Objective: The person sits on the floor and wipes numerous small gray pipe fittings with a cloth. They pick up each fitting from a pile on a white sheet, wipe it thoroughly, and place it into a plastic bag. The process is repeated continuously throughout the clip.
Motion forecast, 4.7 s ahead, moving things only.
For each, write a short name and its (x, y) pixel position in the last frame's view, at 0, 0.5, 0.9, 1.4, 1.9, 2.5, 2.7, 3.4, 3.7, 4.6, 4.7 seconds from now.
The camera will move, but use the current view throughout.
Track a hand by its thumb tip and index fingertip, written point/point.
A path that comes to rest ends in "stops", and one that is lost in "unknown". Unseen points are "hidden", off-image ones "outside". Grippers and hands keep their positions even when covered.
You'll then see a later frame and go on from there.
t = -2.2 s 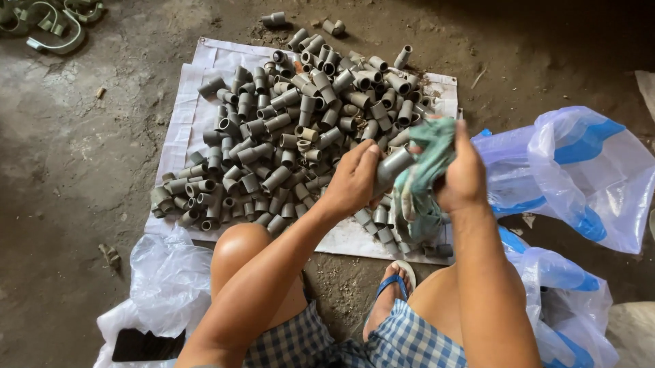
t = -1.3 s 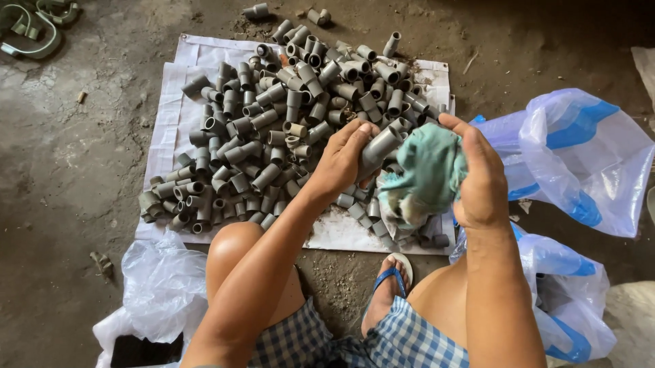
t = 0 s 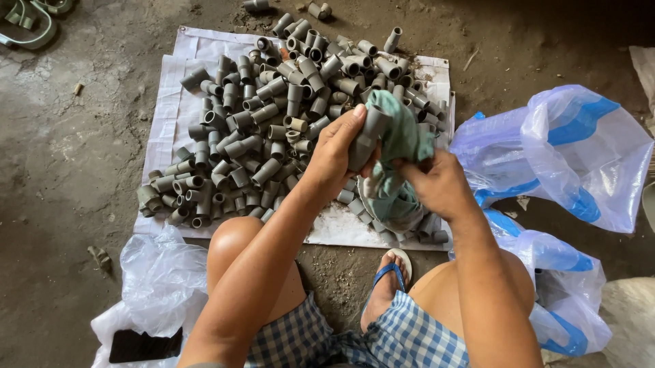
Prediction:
mint green cloth: (397, 158) (431, 148) (392, 159) (401, 167) (390, 173) (424, 157) (400, 172) (386, 190) (400, 181) (378, 167) (401, 155)
gray pipe fitting: (366, 137) (374, 143) (358, 126) (360, 125) (346, 115) (377, 146) (380, 164) (381, 174) (394, 163) (370, 150) (378, 155)
left hand: (360, 111)/(374, 129) (408, 155)/(398, 142) (386, 146)/(377, 137) (383, 147)/(375, 139) (376, 132)/(364, 123) (383, 177)/(388, 156) (381, 187)/(388, 170) (373, 193)/(381, 180) (409, 180)/(398, 172) (378, 120)/(379, 145) (370, 110)/(375, 136)
right hand: (388, 164)/(390, 158) (464, 130)/(453, 99) (418, 151)/(413, 132) (440, 128)/(432, 134) (423, 144)/(416, 147) (454, 154)/(500, 87) (415, 171)/(433, 104) (397, 199)/(401, 137) (417, 148)/(422, 122) (370, 153)/(384, 139) (424, 131)/(446, 112)

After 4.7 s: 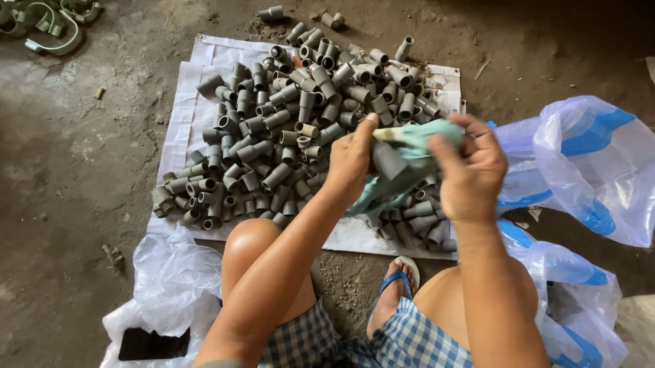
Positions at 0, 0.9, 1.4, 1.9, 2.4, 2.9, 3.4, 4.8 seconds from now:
mint green cloth: (409, 162) (381, 195) (411, 175) (405, 165) (396, 178) (394, 180) (390, 193) (408, 171)
gray pipe fitting: (387, 162) (367, 147) (374, 148) (382, 150) (390, 151) (396, 147) (385, 148) (396, 145)
left hand: (379, 117)/(384, 143) (334, 119)/(350, 134) (399, 151)/(401, 185) (381, 135)/(383, 165) (360, 128)/(371, 149) (390, 135)/(389, 142) (390, 127)/(384, 138) (410, 154)/(403, 133)
right hand: (433, 138)/(455, 121) (400, 163)/(413, 140) (440, 131)/(439, 128) (402, 148)/(424, 122) (388, 161)/(403, 128) (400, 157)/(431, 107) (421, 151)/(422, 122) (425, 150)/(444, 110)

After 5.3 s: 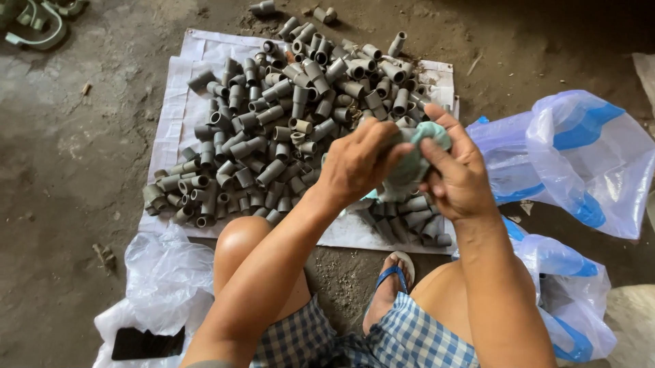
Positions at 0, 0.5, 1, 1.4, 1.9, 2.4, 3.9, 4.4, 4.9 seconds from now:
mint green cloth: (411, 158) (408, 174) (406, 172) (406, 174) (408, 168) (416, 165) (399, 210) (384, 197) (393, 195)
gray pipe fitting: (397, 141) (399, 143) (397, 145) (395, 147) (396, 135) (387, 140) (396, 179) (385, 179) (375, 175)
left hand: (407, 147)/(398, 133) (407, 146)/(390, 155) (402, 141)/(381, 148) (419, 151)/(405, 135) (409, 149)/(398, 123) (396, 153)/(387, 134) (407, 161)/(411, 162) (389, 166)/(390, 174) (379, 169)/(383, 168)
right hand: (426, 142)/(430, 110) (430, 143)/(430, 115) (423, 151)/(424, 116) (429, 146)/(428, 120) (411, 144)/(437, 123) (439, 155)/(437, 138) (415, 198)/(433, 132) (402, 188)/(405, 140) (413, 184)/(405, 139)

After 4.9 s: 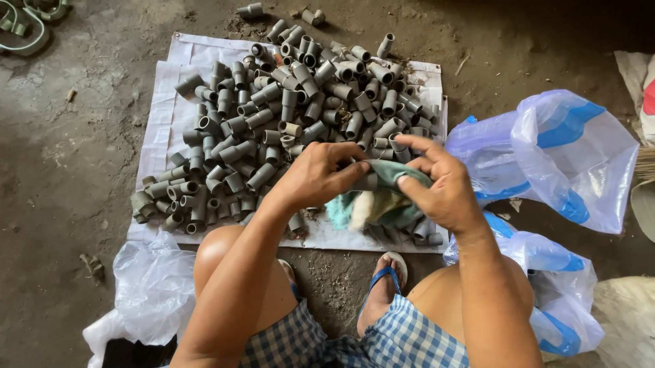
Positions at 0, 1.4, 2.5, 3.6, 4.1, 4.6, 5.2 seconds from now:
mint green cloth: (381, 196) (380, 163) (354, 197) (340, 234) (364, 176) (367, 201) (394, 169)
gray pipe fitting: (362, 177) (319, 136) (346, 175) (339, 150) (340, 130) (384, 175) (397, 195)
left hand: (367, 171)/(370, 170) (317, 107)/(323, 104) (361, 151)/(362, 149) (355, 150)/(348, 135) (342, 101)/(342, 108) (410, 176)/(410, 168) (425, 186)/(412, 183)
right hand: (400, 185)/(392, 141) (440, 163)/(438, 149) (367, 226)/(372, 212) (368, 194)/(348, 171) (393, 159)/(382, 177) (377, 189)/(380, 179) (403, 179)/(407, 180)

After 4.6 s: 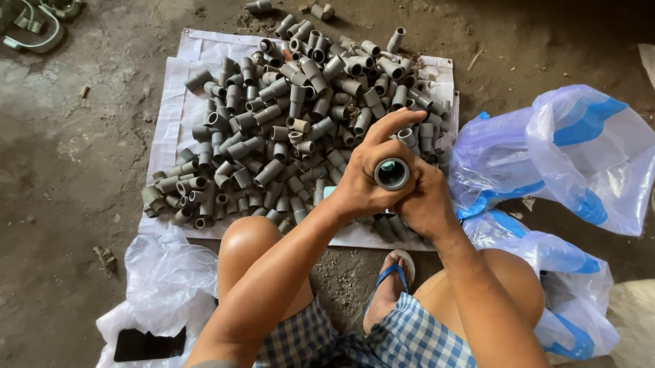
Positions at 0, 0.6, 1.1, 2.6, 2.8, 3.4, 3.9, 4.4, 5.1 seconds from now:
mint green cloth: (374, 200) (402, 167) (369, 173) (482, 154) (481, 139) (474, 136) (403, 189) (389, 180) (389, 178)
gray pipe fitting: (391, 174) (404, 195) (558, 223) hidden hidden hidden hidden hidden hidden
gray pipe fitting: hidden hidden hidden hidden (345, 137) (387, 124) (434, 144) (436, 135) (349, 138)
left hand: (418, 176)/(418, 167) (434, 186)/(420, 182) (562, 245)/(569, 210) (364, 138)/(347, 142) (359, 133)/(347, 141) (378, 113)/(371, 101) (412, 174)/(404, 145) (388, 139)/(383, 137) (346, 97)/(358, 100)
right hand: (384, 188)/(388, 177) (411, 178)/(416, 178) (394, 217)/(400, 213) (570, 122)/(556, 122) (561, 114)/(546, 111) (545, 114)/(513, 94) (464, 120)/(438, 119) (466, 109)/(438, 121) (429, 148)/(408, 155)

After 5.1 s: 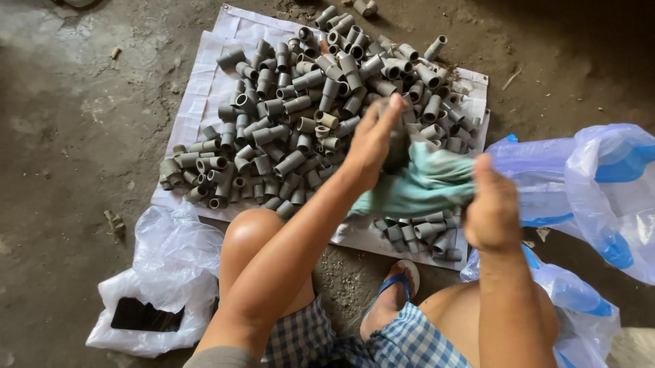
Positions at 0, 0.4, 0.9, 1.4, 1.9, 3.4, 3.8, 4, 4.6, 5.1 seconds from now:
mint green cloth: (425, 184) (430, 199) (423, 203) (408, 207) (408, 181) (409, 230) (418, 192) (450, 194) (436, 202) (395, 207)
gray pipe fitting: (393, 138) (413, 190) (431, 170) (430, 175) (401, 172) hidden (386, 138) (392, 145) (401, 150) (406, 179)
left hand: (401, 95)/(408, 101) (430, 133)/(446, 147) (421, 149)/(425, 146) (407, 150)/(420, 160) (409, 150)/(416, 165) (417, 192)/(423, 178) (365, 124)/(378, 134) (370, 128)/(384, 136) (380, 131)/(396, 136) (403, 145)/(406, 148)
right hand: (474, 161)/(448, 164) (427, 157)/(422, 153) (456, 133)/(440, 156) (472, 150)/(448, 160) (423, 167)/(419, 150) (403, 220)/(406, 212) (457, 184)/(460, 172) (477, 173)/(474, 162) (497, 168)/(459, 154) (370, 212)/(403, 215)

